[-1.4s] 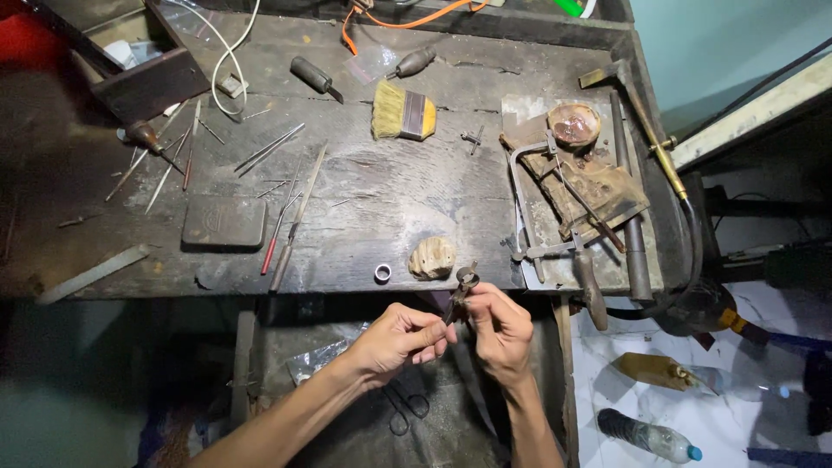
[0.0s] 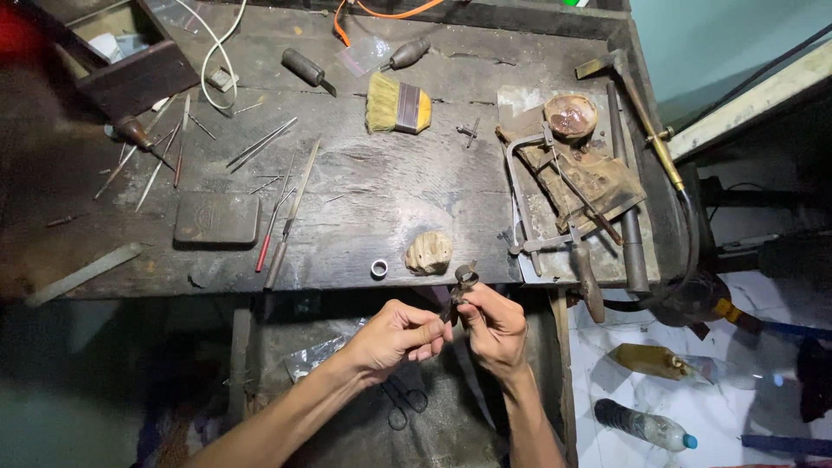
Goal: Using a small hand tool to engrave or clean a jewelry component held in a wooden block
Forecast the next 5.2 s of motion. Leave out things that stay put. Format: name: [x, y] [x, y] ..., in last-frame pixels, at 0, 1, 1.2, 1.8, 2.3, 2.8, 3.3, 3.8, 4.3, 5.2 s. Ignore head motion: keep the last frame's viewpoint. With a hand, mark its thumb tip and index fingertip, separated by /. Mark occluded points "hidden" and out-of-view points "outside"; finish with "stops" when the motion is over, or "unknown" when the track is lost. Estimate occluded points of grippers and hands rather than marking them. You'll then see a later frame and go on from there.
metal spring dividers: [458, 291] [457, 289] [466, 291] [490, 284] [464, 291] [479, 290] [469, 289] [467, 289] [479, 287] [431, 311]
dark rectangular metal block: [216, 220] [216, 220] [216, 220] [216, 220] [286, 249] [403, 313] [403, 316] [407, 315] [312, 264] [302, 255]
left hand: [447, 325]/[451, 342] [445, 323]/[450, 338] [445, 320]/[444, 340] [229, 265]/[209, 182] [315, 271]/[265, 206] [426, 332]/[385, 287] [426, 331]/[388, 292] [429, 334]/[390, 296] [340, 270]/[285, 243] [410, 345]/[419, 346]
right hand: [462, 306]/[461, 311] [462, 303]/[463, 299] [448, 310]/[454, 297] [464, 294]/[479, 281] [438, 303]/[451, 283] [460, 294]/[469, 281] [450, 292]/[458, 288] [448, 292]/[455, 286] [464, 291]/[469, 281] [417, 327]/[412, 318]

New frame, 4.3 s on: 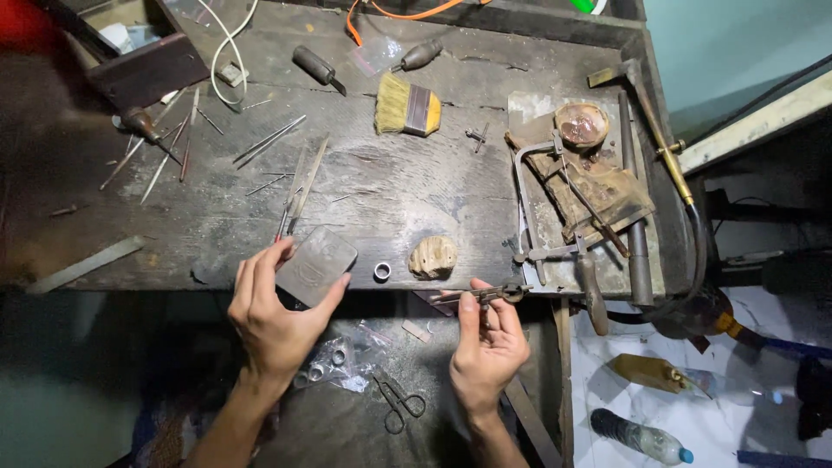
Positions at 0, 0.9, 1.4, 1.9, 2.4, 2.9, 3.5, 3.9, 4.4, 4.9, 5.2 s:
metal spring dividers: [484, 295] [434, 317] [427, 317] [427, 311] [444, 303] [470, 303] [487, 316] [478, 313] stops
dark rectangular metal block: [316, 265] [306, 255] [306, 255] [306, 255] [306, 255] [320, 265] [417, 338] stops
left hand: [344, 272]/[290, 243] [412, 351]/[421, 352] [407, 344]/[416, 358] [411, 337]/[418, 354] [408, 336]/[404, 314] [347, 277]/[284, 246] [434, 362]/[396, 332] [434, 360]/[396, 332] [433, 363]/[395, 331] stops
right hand: [468, 298]/[473, 289] [420, 333]/[414, 324] [432, 327]/[433, 331] [429, 321]/[432, 320] [436, 315]/[431, 306] [447, 311]/[453, 304] [466, 317]/[470, 312] [459, 317]/[467, 308] stops

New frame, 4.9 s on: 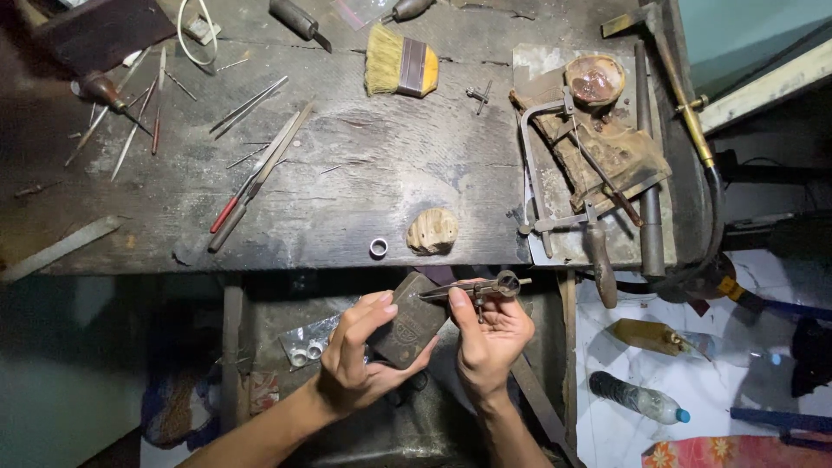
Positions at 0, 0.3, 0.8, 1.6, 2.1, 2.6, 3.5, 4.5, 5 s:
metal spring dividers: [476, 289] [474, 289] [475, 293] [473, 294] [497, 286] [491, 282] [502, 281] [422, 293] [419, 290]
dark rectangular metal block: [410, 320] [408, 320] [410, 324] [410, 325] [324, 264] [188, 195] [187, 199] stops
left hand: [434, 344]/[388, 310] [434, 343]/[387, 309] [436, 347]/[393, 315] [436, 347]/[392, 313] [352, 290]/[304, 236] [214, 211]/[169, 157] [219, 218]/[177, 162] [404, 319]/[417, 341] [404, 319]/[412, 341]
right hand: [456, 294]/[462, 285] [455, 293]/[461, 286] [458, 294]/[464, 290] [454, 294]/[459, 292] [481, 285]/[486, 278] [474, 283]/[481, 273] [484, 282]/[488, 287] [427, 305]/[428, 301] [422, 304]/[422, 300]

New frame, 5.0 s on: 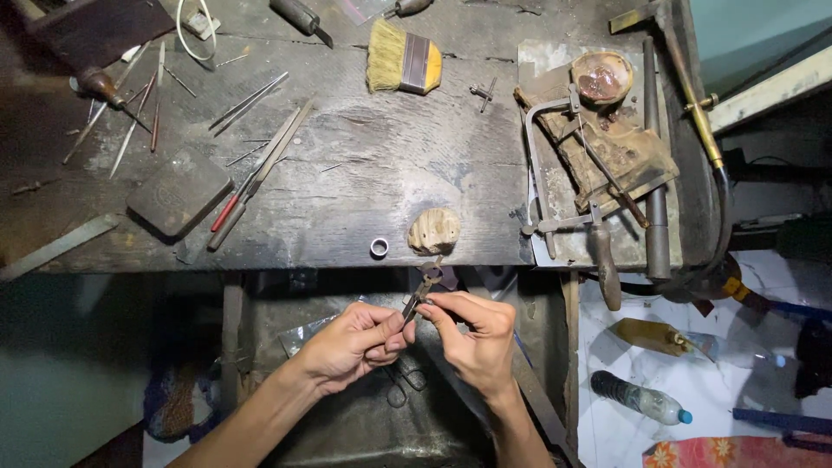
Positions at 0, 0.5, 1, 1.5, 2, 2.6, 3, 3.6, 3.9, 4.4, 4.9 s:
metal spring dividers: [420, 291] [418, 293] [458, 283] [472, 283] [487, 286] [481, 285] [482, 294] [478, 295] [495, 293] [446, 307] [421, 322]
dark rectangular metal block: [179, 195] [179, 195] [179, 195] [266, 225] [401, 319] [400, 323] [403, 323] [400, 324] [251, 230] [163, 189] [163, 189]
left hand: [404, 320]/[412, 342] [401, 320]/[413, 341] [274, 245]/[244, 219] [298, 257]/[209, 209] [410, 346]/[364, 305] [411, 348]/[366, 310] [417, 348]/[368, 315] [416, 350]/[367, 314] [288, 255]/[204, 227] [235, 253]/[203, 234] [399, 341]/[397, 366]
right hand: [422, 306]/[423, 302] [415, 312]/[422, 297] [443, 291]/[441, 287] [447, 291]/[449, 281] [462, 293]/[463, 283] [456, 294]/[464, 282] [455, 298]/[464, 290] [453, 300]/[464, 293] [471, 293]/[471, 287] [437, 312]/[429, 304] [415, 325]/[411, 324]

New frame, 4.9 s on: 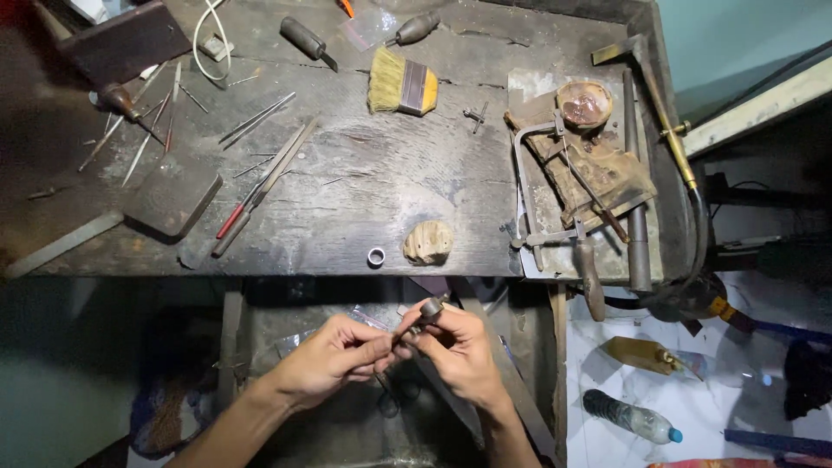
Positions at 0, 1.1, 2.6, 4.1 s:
metal spring dividers: [413, 326] [431, 307] [500, 188] [505, 200]
silver ring: [376, 256] [376, 256] [448, 213] [450, 209]
left hand: [392, 344]/[389, 369] [395, 331]/[400, 334] [444, 214]/[446, 205] [447, 217]/[450, 202]
right hand: [407, 329]/[403, 328] [424, 311]/[416, 310] [477, 202]/[498, 171] [477, 213]/[498, 189]

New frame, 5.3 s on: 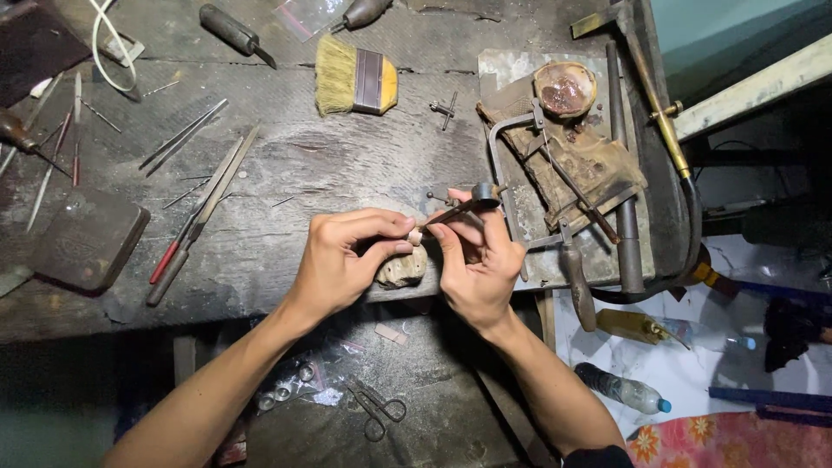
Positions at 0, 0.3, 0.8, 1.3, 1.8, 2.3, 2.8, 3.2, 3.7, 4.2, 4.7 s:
metal spring dividers: [458, 209] [457, 210] [490, 221] [443, 280] [408, 274] [417, 281] [417, 280] [421, 284] [445, 277] [449, 281] [457, 288]
dark rectangular metal block: [90, 241] [90, 241] [90, 241] [90, 241] [90, 241] [90, 241] [90, 241] [90, 241] [85, 234] [366, 330] [392, 341]
silver ring: [415, 237] [414, 236] [401, 235] [337, 230] stops
left hand: [413, 242]/[408, 239] [413, 242]/[408, 238] [395, 240]/[395, 217] [410, 316]/[409, 278] [399, 323]/[424, 317] [403, 328]/[423, 335] [409, 323]/[424, 331] [406, 332]/[405, 350] [131, 244]/[8, 205] [380, 348]/[335, 296] [405, 360]/[366, 309]
right hand: [439, 219]/[453, 189] [439, 218]/[453, 190] [464, 232]/[489, 204] [419, 289]/[436, 278] [427, 289]/[432, 277] [422, 304]/[431, 284] [430, 295]/[430, 293] [415, 304]/[415, 300] [421, 288]/[420, 279] [433, 293]/[437, 296] [437, 297]/[443, 289]

